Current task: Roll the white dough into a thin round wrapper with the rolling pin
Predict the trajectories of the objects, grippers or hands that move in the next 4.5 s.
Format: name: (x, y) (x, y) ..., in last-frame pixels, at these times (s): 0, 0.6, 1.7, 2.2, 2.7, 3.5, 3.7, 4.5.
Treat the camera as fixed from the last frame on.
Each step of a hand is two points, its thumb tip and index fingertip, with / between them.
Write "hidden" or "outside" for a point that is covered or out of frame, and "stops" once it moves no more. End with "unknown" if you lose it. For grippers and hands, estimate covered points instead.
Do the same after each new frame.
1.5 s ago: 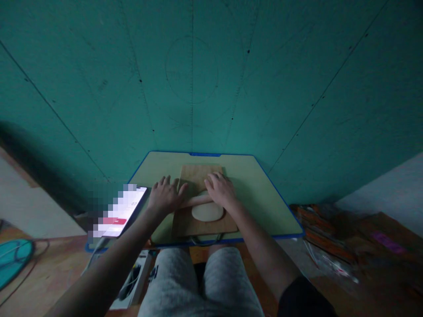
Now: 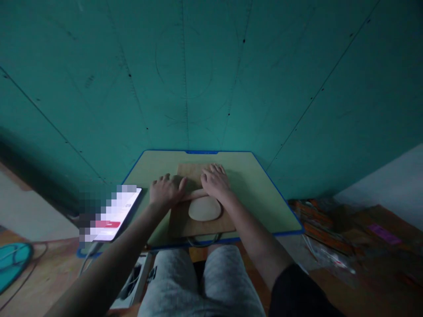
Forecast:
wooden rolling pin: (193, 195) (200, 197) (250, 182) (235, 188) (237, 189) stops
flattened white dough: (205, 209) (205, 209) (205, 205) (204, 204) (186, 179) (194, 181) (205, 204) (204, 209)
left hand: (188, 182)/(182, 182) (194, 190)/(189, 187) (206, 219)/(211, 209) (209, 215)/(212, 208) (177, 171)/(183, 172) (197, 192)/(196, 177) (203, 196)/(201, 182) (214, 207)/(208, 193)
right hand: (202, 173)/(203, 171) (203, 186)/(210, 178) (261, 198)/(252, 203) (255, 203)/(248, 204) (257, 201)/(250, 205) (257, 202)/(251, 205) (258, 201)/(253, 207) (260, 201)/(254, 208)

